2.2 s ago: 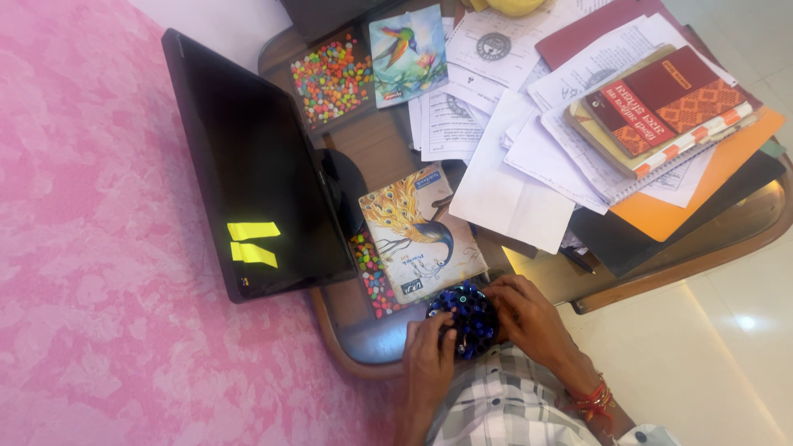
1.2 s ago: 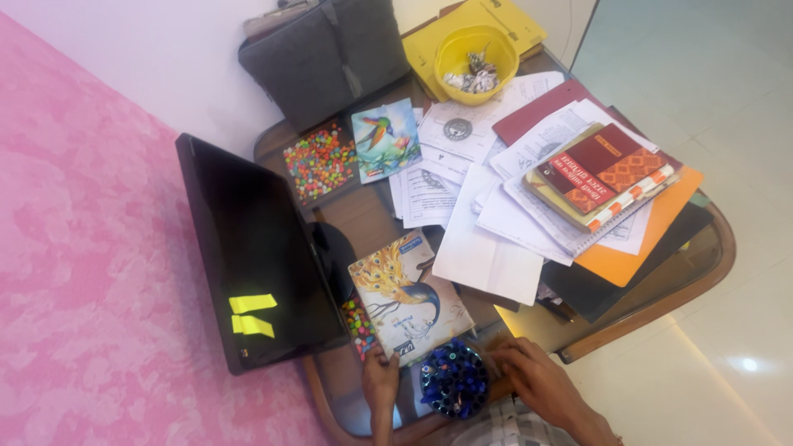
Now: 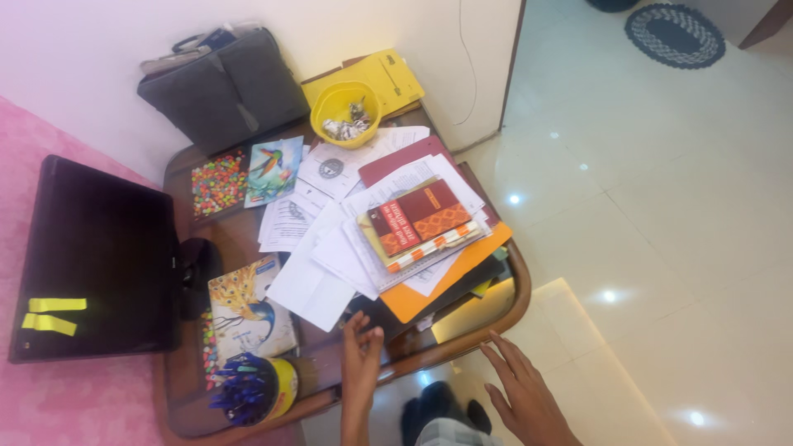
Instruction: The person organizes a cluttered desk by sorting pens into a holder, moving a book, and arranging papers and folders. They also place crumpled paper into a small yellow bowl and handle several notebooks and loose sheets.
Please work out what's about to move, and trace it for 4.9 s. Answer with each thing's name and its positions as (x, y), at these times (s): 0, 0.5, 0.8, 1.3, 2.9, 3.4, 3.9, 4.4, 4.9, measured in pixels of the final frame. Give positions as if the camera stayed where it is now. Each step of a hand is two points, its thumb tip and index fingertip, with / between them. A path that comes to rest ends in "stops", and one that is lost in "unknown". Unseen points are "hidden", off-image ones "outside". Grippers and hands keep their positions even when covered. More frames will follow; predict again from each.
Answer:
yellow plastic bowl: (346, 114) (346, 114) (346, 114) (346, 114) (321, 102) (212, 150) (207, 162) stops
hummingbird notebook: (274, 171) (274, 171) (274, 171) (274, 171) (274, 171) (274, 171) (275, 152) stops
printed form with round seal: (331, 168) (331, 168) (331, 168) (331, 168) (331, 168) (331, 168) (331, 168) (330, 160) (336, 147)
left hand: (378, 329)/(359, 314) (405, 280)/(410, 280) (416, 268)/(421, 270) (432, 243)/(430, 255) unknown
right hand: (488, 390)/(484, 346) (544, 301)/(534, 262) (558, 253)/(541, 224) (554, 174)/(532, 156) (340, 86)/(342, 90) (235, 137)/(238, 146) (284, 151)/(270, 148) (331, 157)/(294, 144) (334, 133)/(322, 133)

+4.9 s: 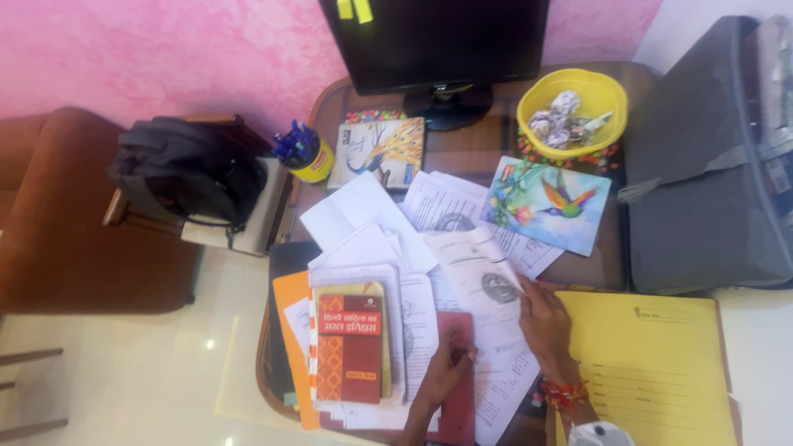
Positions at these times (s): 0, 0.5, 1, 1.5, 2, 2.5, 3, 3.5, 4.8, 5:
stack of books with red cover: (351, 347) (355, 346) (367, 337) (379, 340) (403, 376) (426, 379) (316, 427) outside (284, 380) (286, 382)
printed form with round seal: (496, 287) (498, 319) (478, 353) (464, 337) stops
left hand: (471, 352)/(458, 326) (353, 354)/(329, 342) (346, 358)/(331, 351) (369, 360)/(360, 339) (378, 379)/(374, 353) (388, 394)/(383, 364) outside/(309, 428) outside (279, 395)/(287, 385) (281, 393)/(280, 385)
right hand: (524, 293)/(525, 275) (533, 314)/(545, 294) (493, 350)/(529, 327) (408, 368)/(429, 333) (419, 387)/(436, 332) (431, 384)/(434, 360) (335, 372)/(338, 362) (292, 387)/(302, 360) (297, 410)/(280, 385) (299, 408)/(282, 386)

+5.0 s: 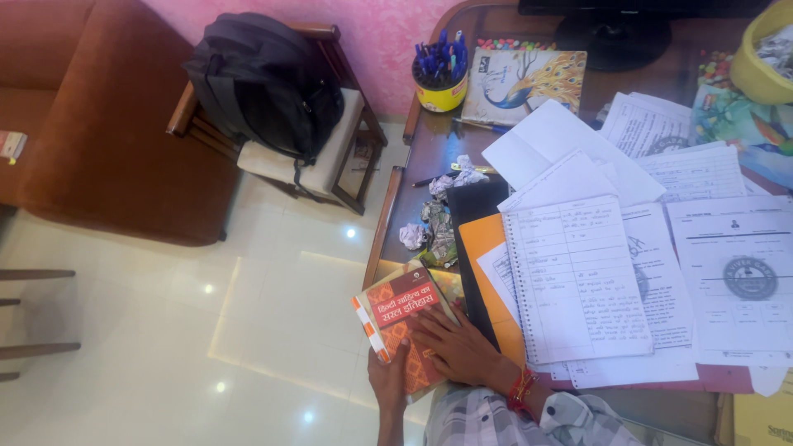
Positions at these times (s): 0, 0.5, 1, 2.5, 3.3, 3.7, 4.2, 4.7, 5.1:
yellow plastic bowl: (768, 55) (768, 55) (768, 55) outside outside outside outside stops
stack of books with red cover: (404, 328) (410, 311) (427, 315) stops
large crumpled newspaper ball: (437, 233) (437, 233) (440, 228) hidden hidden (451, 207) (640, 365) outside outside
left hand: (404, 339)/(392, 331) (409, 324)/(366, 305) (440, 260)/(420, 227) (438, 242)/(442, 206) (442, 229)/(442, 188) (422, 218)/(431, 192) (578, 364)/(588, 328) (667, 388)/(705, 360) (692, 384)/(710, 364)
right hand: (432, 357)/(412, 331) (436, 344)/(421, 318) (491, 325)/(480, 305) outside outside outside (663, 410)/(687, 370) (750, 384)/outside outside

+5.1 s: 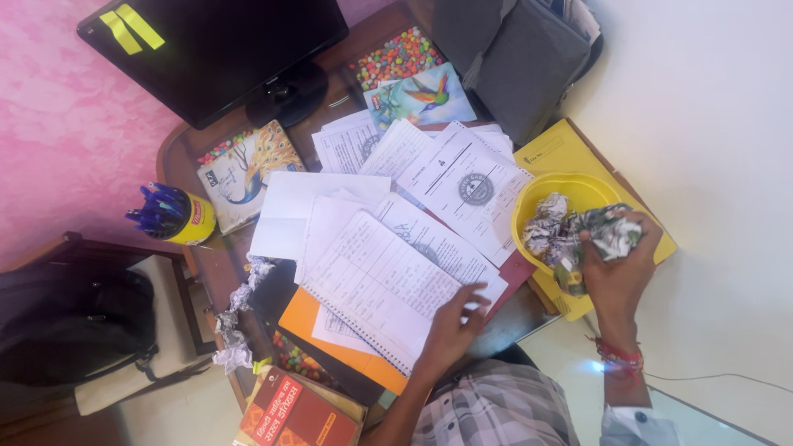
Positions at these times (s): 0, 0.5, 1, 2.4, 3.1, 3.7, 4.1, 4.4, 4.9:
yellow plastic bowl: (570, 223) (568, 238) (482, 256) (468, 252) stops
large crumpled newspaper ball: (603, 242) (570, 230) (467, 260) (460, 242) stops
crumpled white paper ball: (232, 357) (232, 357) (232, 357) (399, 328) (462, 261) (473, 273) (464, 290) (444, 281) (444, 281)
small yellow paper scrap: (261, 365) (261, 365) (261, 365) (261, 365) (356, 319) (446, 275) stops
small crumpled grey printed paper: (228, 326) (228, 326) (228, 326) (228, 326) (228, 326) (228, 326) (228, 326) (230, 337) (245, 335)
crumpled white paper ball: (242, 297) (242, 297) (242, 297) (242, 297) (242, 297) (242, 297) (242, 297) (242, 297) (228, 306)
left hand: (484, 309)/(485, 284) (528, 259)/(518, 261) (441, 293)/(439, 295) (402, 350)/(370, 319) (257, 363)/(250, 368) (440, 271)/(428, 260) (340, 297)/(330, 289) (249, 342)/(204, 338) (250, 336)/(233, 331)
right hand: (582, 235)/(625, 218) (567, 242)/(614, 215) (488, 263)/(490, 234) (414, 343)/(407, 306) (476, 284)/(477, 244) (483, 294)/(474, 272) (485, 288)/(474, 276) (368, 303)/(350, 293) (233, 312)/(217, 298)

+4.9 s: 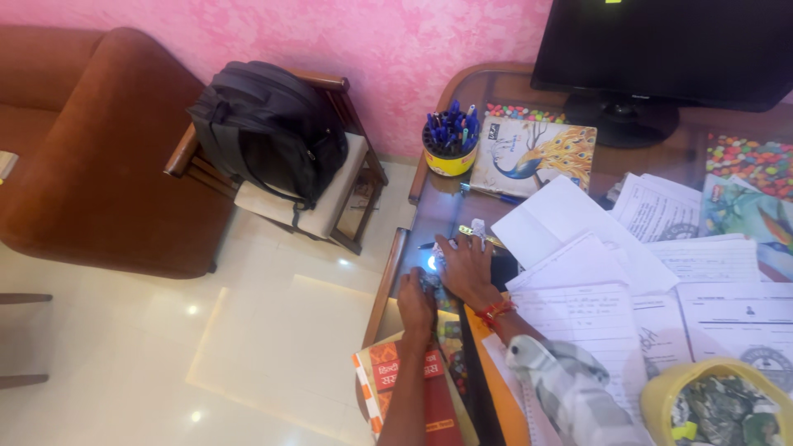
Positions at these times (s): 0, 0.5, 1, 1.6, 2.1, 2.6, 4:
yellow plastic bowl: (721, 410) (721, 410) (721, 410) (738, 437) (723, 436) outside outside
small crumpled grey printed paper: (426, 282) (433, 296) (679, 389) (686, 402) stops
crumpled white paper ball: (442, 254) (583, 373) outside outside outside outside hidden
twisted white paper scrap: (477, 233) (477, 233) (477, 233) (477, 233) (474, 244) (470, 263) outside
left hand: (429, 287)/(423, 272) (439, 301)/(430, 289) (687, 406)/(691, 377) (646, 386)/(655, 358) (473, 261)/(458, 237) (479, 290)/(468, 273) (668, 439)/(637, 423)
right hand: (442, 262)/(441, 240) (573, 378)/(584, 355) outside outside outside/(714, 441) outside/(728, 435) outside

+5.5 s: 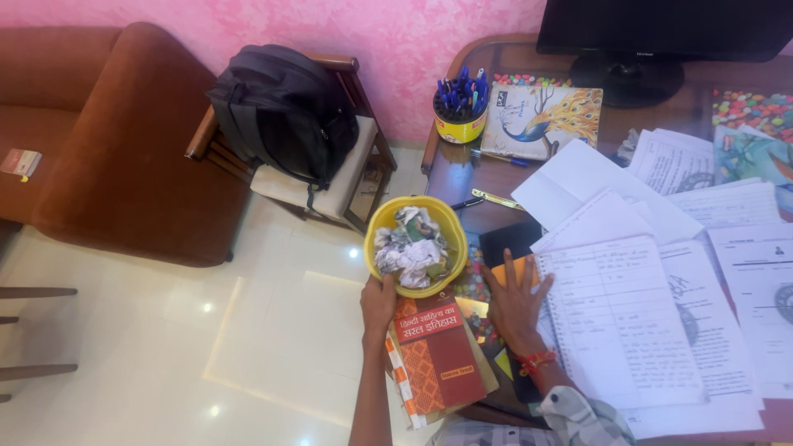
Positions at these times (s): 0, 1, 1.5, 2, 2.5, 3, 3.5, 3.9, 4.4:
yellow plastic bowl: (415, 245) (446, 233) (438, 228) stops
handwritten perforated sheets: (619, 322) (619, 322) (619, 322) (629, 329) (644, 338) (690, 372) (664, 346) (687, 351) (680, 360)
printed text sheet with seal: (699, 325) (699, 325) (699, 325) (699, 325) (699, 325) (699, 325) (792, 344) (747, 344) outside
orange folder: (517, 291) (525, 292) (525, 313) stops
left hand: (387, 275)/(387, 279) (403, 268)/(394, 265) (435, 336)/(424, 321) (554, 361)/(546, 340) (564, 355)/(545, 349) (585, 379)/(569, 369) (590, 390)/(563, 365) (625, 407)/(604, 366) (611, 399)/(592, 361)
right hand: (493, 294)/(484, 266) (508, 311)/(516, 285) (606, 406)/(610, 386) (665, 398)/(709, 380) (678, 398)/(695, 370) (715, 428)/(708, 403) (745, 406)/(775, 378) (717, 392)/(716, 376) outside/(791, 405)

